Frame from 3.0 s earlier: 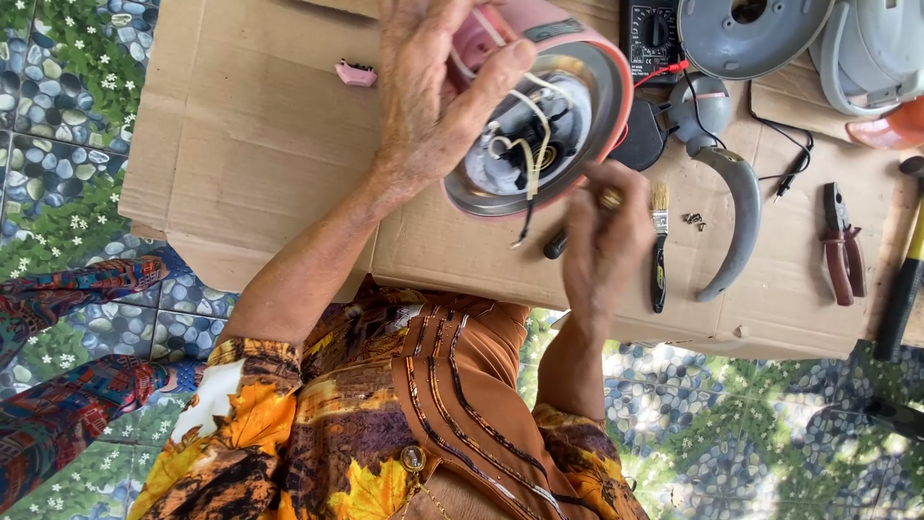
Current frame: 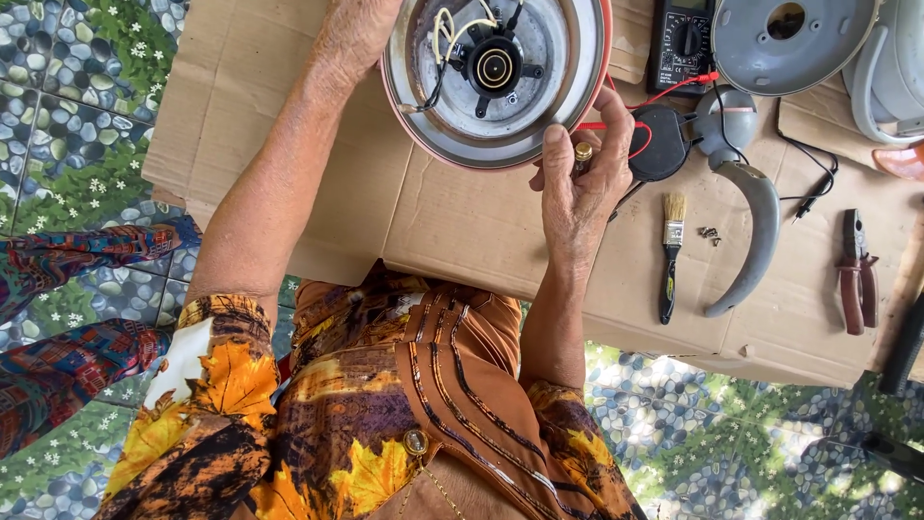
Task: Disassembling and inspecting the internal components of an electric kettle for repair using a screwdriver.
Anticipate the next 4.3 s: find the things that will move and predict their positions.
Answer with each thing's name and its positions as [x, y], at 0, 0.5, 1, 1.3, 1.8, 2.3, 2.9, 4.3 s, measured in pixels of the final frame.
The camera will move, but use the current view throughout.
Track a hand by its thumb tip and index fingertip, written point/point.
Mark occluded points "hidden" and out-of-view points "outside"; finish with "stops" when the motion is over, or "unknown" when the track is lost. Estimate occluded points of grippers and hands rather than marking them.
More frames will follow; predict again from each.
pink electric kettle body: [495, 65] [520, 83] [503, 99] [476, 107] [460, 93] [486, 87] [501, 85] [494, 85]
clear-handled tester screwdriver: [582, 156] [604, 166] [595, 201] [568, 209] [570, 224] [609, 235] [685, 281] [615, 268]
right hand: [559, 127]/[589, 96] [573, 148]/[594, 106] [579, 176]/[579, 145] [558, 184]/[575, 142] [582, 175]/[572, 149] [656, 208]/[634, 200] [731, 289]/[723, 255] [606, 311]/[635, 286]

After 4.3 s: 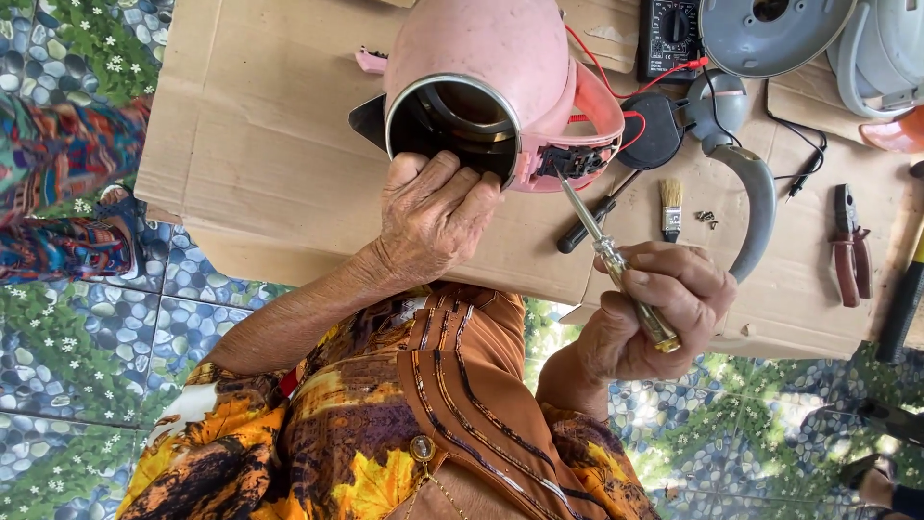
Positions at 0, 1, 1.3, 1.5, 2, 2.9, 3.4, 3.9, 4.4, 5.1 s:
clear-handled tester screwdriver: [615, 263] [599, 275] [562, 274] [561, 275] [576, 281] [575, 289] [580, 288] [579, 288] [577, 284] [570, 277]
right hand: [609, 306]/[636, 279] [573, 309]/[606, 290] [537, 307]/[556, 291] [543, 314]/[555, 303] [553, 318]/[576, 308] [551, 323]/[575, 310] [564, 333]/[584, 318] [560, 329]/[583, 316] [552, 318]/[579, 308] [547, 303]/[559, 300]

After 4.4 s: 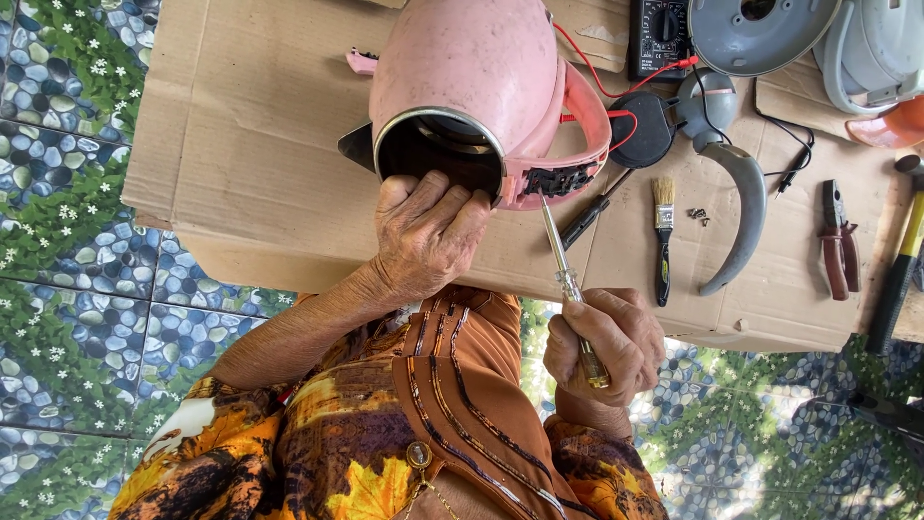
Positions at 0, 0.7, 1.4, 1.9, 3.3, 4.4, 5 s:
clear-handled tester screwdriver: [570, 287] [565, 282] [610, 294] [562, 257] [617, 274] [639, 266] [688, 224]
left hand: [481, 204]/[481, 207] [489, 201]/[488, 204] [482, 195]/[472, 195] [481, 197]/[472, 197] [476, 201]/[463, 199] [479, 176]/[469, 205] [506, 198]/[477, 214]
right hand: [546, 322]/[572, 311] [541, 307]/[552, 304] [608, 351]/[619, 318] [550, 309]/[576, 280] [603, 311]/[637, 295] [647, 298]/[622, 283] [679, 210]/[713, 221]

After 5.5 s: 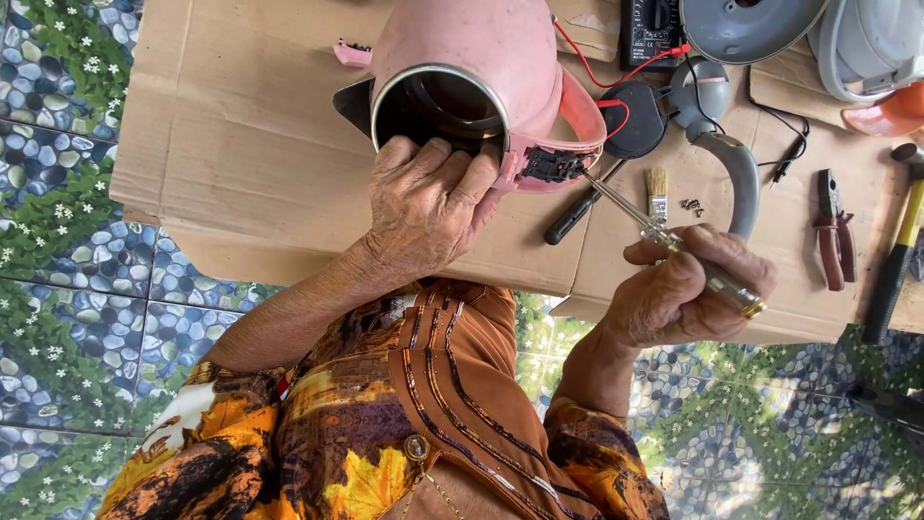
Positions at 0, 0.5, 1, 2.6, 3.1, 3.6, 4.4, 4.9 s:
pink electric kettle body: [468, 75] [471, 58] [478, 42] [481, 44] hidden hidden [458, 16] [463, 12]
clear-handled tester screwdriver: [666, 240] [667, 213] [715, 85] [613, 240] [632, 227] stops
small pink and black switch lever: [352, 53] [352, 53] [352, 53] [352, 53] [352, 53] [427, 50] [638, 39] [614, 15]
left hand: [517, 163]/[484, 173] [523, 136]/[501, 121] [527, 116]/[508, 106] outside/[368, 7] unknown
right hand: [696, 260]/[700, 241] [655, 234]/[703, 208] [733, 70]/[758, 60] [613, 196]/[627, 222] [417, 164]/[407, 146] [360, 166]/[355, 158] [652, 57]/outside [631, 10]/outside

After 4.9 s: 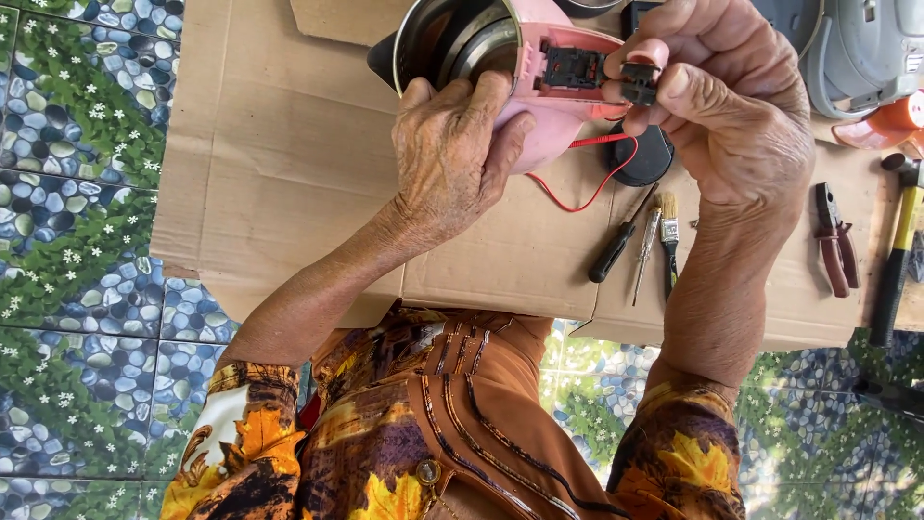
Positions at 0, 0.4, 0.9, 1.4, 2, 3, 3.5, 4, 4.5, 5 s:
pink electric kettle body: [498, 72] [513, 52] [517, 51] [524, 60] [525, 55] [531, 49] [532, 50] [536, 54] [544, 56] [524, 69]
small pink and black switch lever: [642, 72] [630, 41] [618, 61] [623, 70] [632, 59] [632, 38] [634, 43] [630, 48] [643, 50] [624, 96]
left hand: [529, 118]/[503, 98] [555, 111]/[537, 74] [567, 103]/[543, 85] [581, 103]/[547, 100] [574, 101]/[551, 92] [568, 93]/[561, 70] [571, 95]/[563, 74] [576, 88]/[570, 74] [586, 82]/[575, 80] [542, 123]/[554, 119]
right hand: [667, 75]/[652, 30] [632, 40]/[638, 20] [638, 60]/[613, 46] [645, 59]/[625, 62] [659, 57]/[646, 56] [622, 33]/[644, 48] [624, 37]/[630, 47] [639, 50]/[643, 64] [652, 43]/[640, 51] [631, 96]/[617, 85]

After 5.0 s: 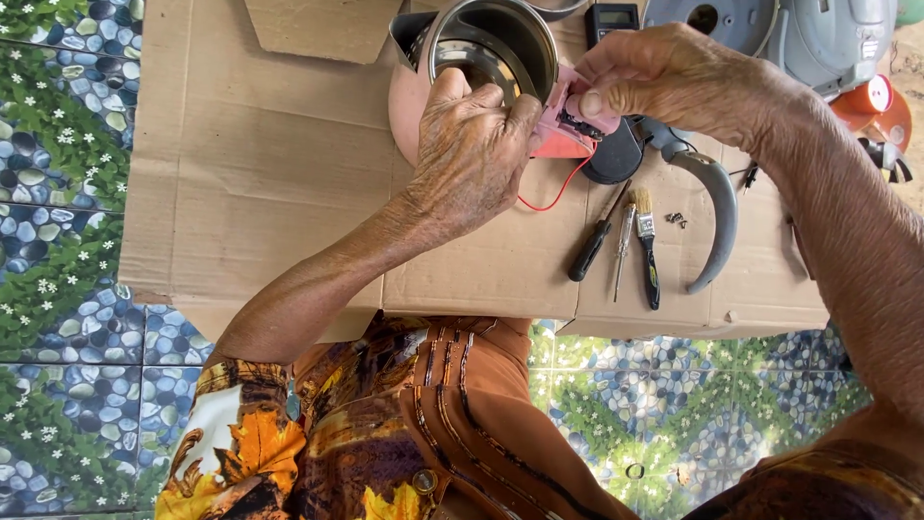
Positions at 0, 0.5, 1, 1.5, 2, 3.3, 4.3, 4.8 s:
pink electric kettle body: [479, 81] [484, 88] [483, 92] [482, 97] [478, 94] [479, 103] [491, 103] [491, 104]
small pink and black switch lever: [582, 101] [586, 114] [589, 113] [584, 114] [587, 110] [586, 114] [591, 132] [594, 133]
left hand: [502, 133]/[512, 128] [500, 145]/[519, 138] [520, 134]/[534, 118] [522, 123]/[564, 87] [535, 114]/[560, 81] [539, 122]/[578, 87] [546, 129]/[593, 102] [546, 132]/[600, 104]
right hand: [586, 101]/[572, 91] [590, 121]/[577, 111] [584, 114]/[579, 125] [589, 121]/[584, 126] [594, 108]/[586, 132] [587, 122]/[575, 127] [594, 144]/[582, 144] [600, 144]/[594, 149]

